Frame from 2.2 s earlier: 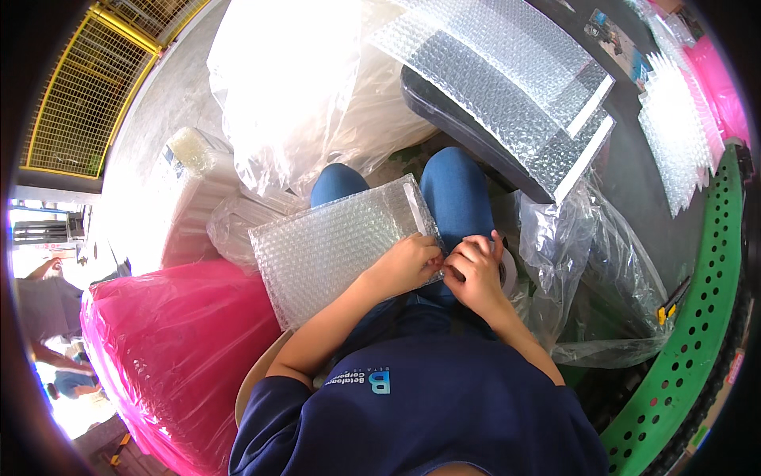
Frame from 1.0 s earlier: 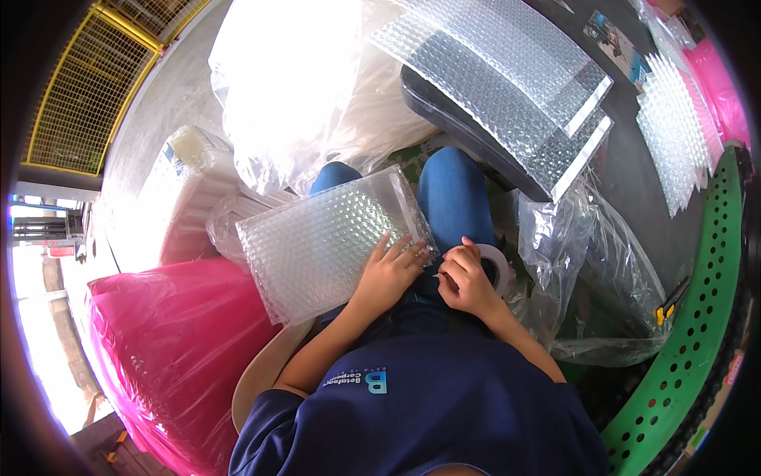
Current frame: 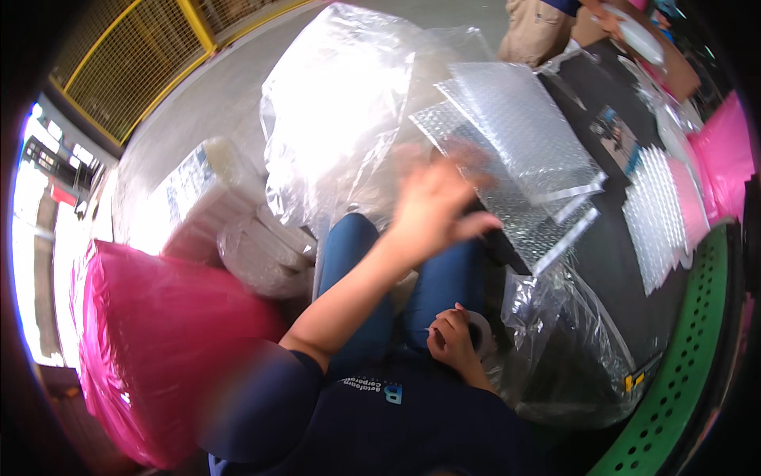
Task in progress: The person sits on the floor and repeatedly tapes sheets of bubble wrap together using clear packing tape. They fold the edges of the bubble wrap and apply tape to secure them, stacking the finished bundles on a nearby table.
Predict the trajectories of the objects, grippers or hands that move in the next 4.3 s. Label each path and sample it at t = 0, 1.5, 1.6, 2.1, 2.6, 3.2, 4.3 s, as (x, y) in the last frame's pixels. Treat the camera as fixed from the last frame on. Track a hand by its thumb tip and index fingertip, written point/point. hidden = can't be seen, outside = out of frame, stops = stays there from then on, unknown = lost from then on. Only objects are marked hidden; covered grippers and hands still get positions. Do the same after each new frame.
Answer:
bubble wrap pouch: hidden (353, 303) (350, 303) (338, 298) (339, 305) (345, 303) (347, 305)
white tape roll: (476, 333) (467, 346) (465, 347) (452, 333) (435, 329) (461, 358) (462, 354)
left hand: (478, 211)/(458, 167) (357, 319)/(350, 275) (346, 318)/(344, 274) (407, 290)/(406, 290) (389, 258)/(393, 242) (380, 243)/(377, 206) (388, 242)/(377, 215)
right hand: (432, 332)/(433, 330) (483, 322)/(469, 294) (472, 331)/(465, 301) (469, 328)/(462, 306) (438, 334)/(430, 311) (434, 330)/(433, 314) (437, 323)/(436, 312)

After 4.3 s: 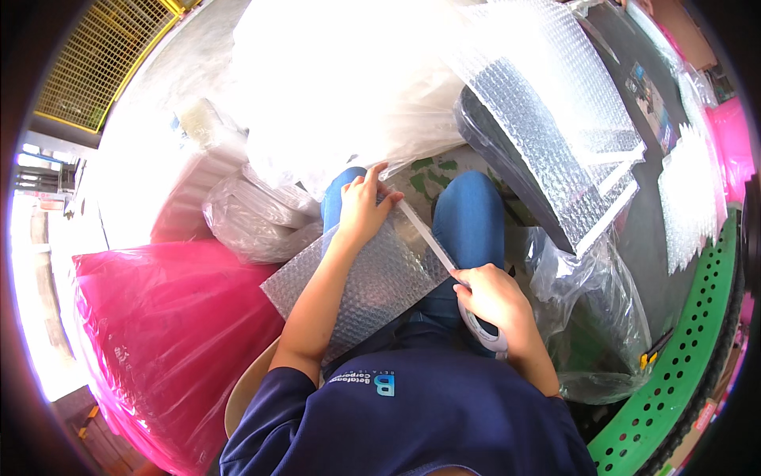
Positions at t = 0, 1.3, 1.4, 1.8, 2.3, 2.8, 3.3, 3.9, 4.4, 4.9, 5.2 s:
bubble wrap pouch: (357, 274) (361, 263) (361, 263) (362, 268) (350, 262) (379, 201) (501, 109) (571, 90) stops
white tape roll: (485, 324) (492, 307) (492, 306) (493, 305) (490, 302) (489, 301) (490, 304) (492, 308) (488, 296) (503, 293) (495, 289)
left hand: (399, 196)/(384, 164) (459, 266)/(461, 257) (460, 266)/(459, 254) (462, 263)/(455, 244) (434, 253)/(431, 240) (415, 231)/(439, 194) (626, 319)/(653, 311) (553, 176)/(569, 149) (338, 255)/(339, 248) (341, 262)/(338, 256) (317, 253)/(311, 243)
right hand: (458, 289)/(456, 275) (469, 268)/(469, 266) (469, 268)/(470, 266) (468, 270)/(470, 270) (459, 276)/(465, 275) (462, 269)/(465, 267) (464, 280)/(472, 256) (479, 269)/(479, 268) (470, 272)/(472, 273) (458, 278)/(462, 278) (447, 271)/(451, 271)

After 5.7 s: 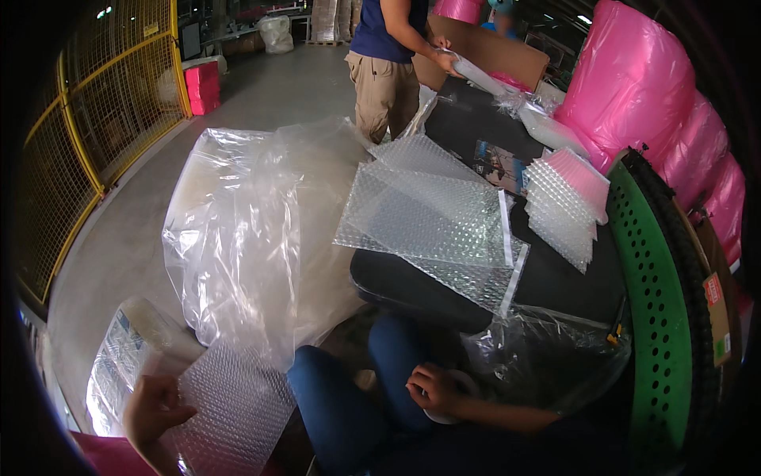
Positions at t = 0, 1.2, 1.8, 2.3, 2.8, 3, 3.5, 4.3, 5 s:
bubble wrap pouch: (232, 411) (324, 417) (345, 409) (343, 407) (343, 407) (343, 407) (343, 407) (367, 405) (373, 399)
white tape roll: (454, 396) (450, 396) (443, 400) (455, 412) (469, 395) (468, 387) (459, 404) (464, 390) hidden
left hand: (194, 416)/(170, 408) (338, 387)/(327, 354) (361, 356)/(343, 352) (436, 417)/(437, 387) (452, 407)/(455, 394) (438, 400)/(438, 392) (408, 393)/(411, 385) (398, 358)/(394, 353) (396, 343)/(388, 316)
right hand: (408, 388)/(412, 387) (418, 377)/(413, 377) (440, 373)/(429, 374) (452, 388)/(450, 378) (429, 414)/(413, 393) (432, 416)/(422, 393) (457, 410)/(453, 395) (458, 395)/(457, 384) (464, 422)/(454, 398)

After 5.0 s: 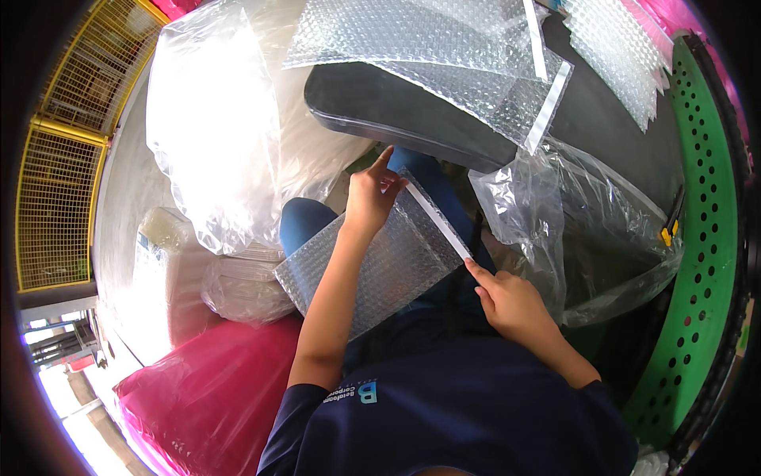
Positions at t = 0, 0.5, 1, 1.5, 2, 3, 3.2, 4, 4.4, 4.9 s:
bubble wrap pouch: (371, 256) (372, 257) (373, 255) (373, 256) (361, 252) (336, 246) (332, 251) (332, 250) (334, 253) (334, 257)
white tape roll: hidden hidden hidden hidden (483, 271) (478, 275) (471, 277) (475, 272) (472, 274) (469, 281)
left hand: (403, 183)/(392, 149) (395, 176)/(388, 149) (399, 177)/(386, 147) (399, 175)/(383, 142) (450, 267)/(454, 251) (427, 245)/(429, 239) (421, 246)/(423, 241) (423, 248)/(421, 245) (423, 269)/(428, 251) (424, 270)/(425, 247)
right hand: (478, 292)/(470, 259) (468, 295)/(469, 263) (464, 291)/(469, 264) (460, 284)/(469, 262) (467, 279)/(467, 260) (455, 246)/(448, 242) (437, 254)/(440, 241) (432, 255)/(438, 255) (436, 253)/(442, 252) (446, 261)/(443, 243)

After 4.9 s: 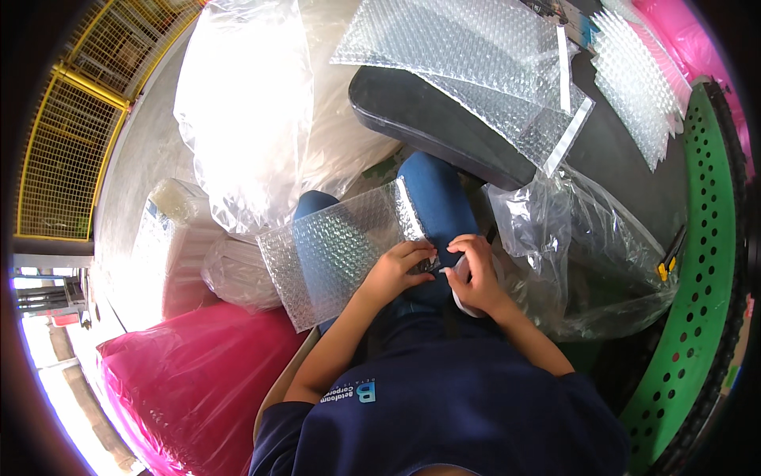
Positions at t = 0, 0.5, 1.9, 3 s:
bubble wrap pouch: (344, 252) (302, 253) (455, 36) (472, 23)
white tape roll: (477, 286) (480, 292) (701, 68) hidden
stack of bubble wrap pouches: (521, 123) (521, 123) (521, 123) outside
left hand: (430, 276)/(434, 254) (294, 242)/(293, 229) unknown
right hand: (452, 270)/(452, 252) (469, 276)/(467, 242) (585, 16)/(596, 5) outside

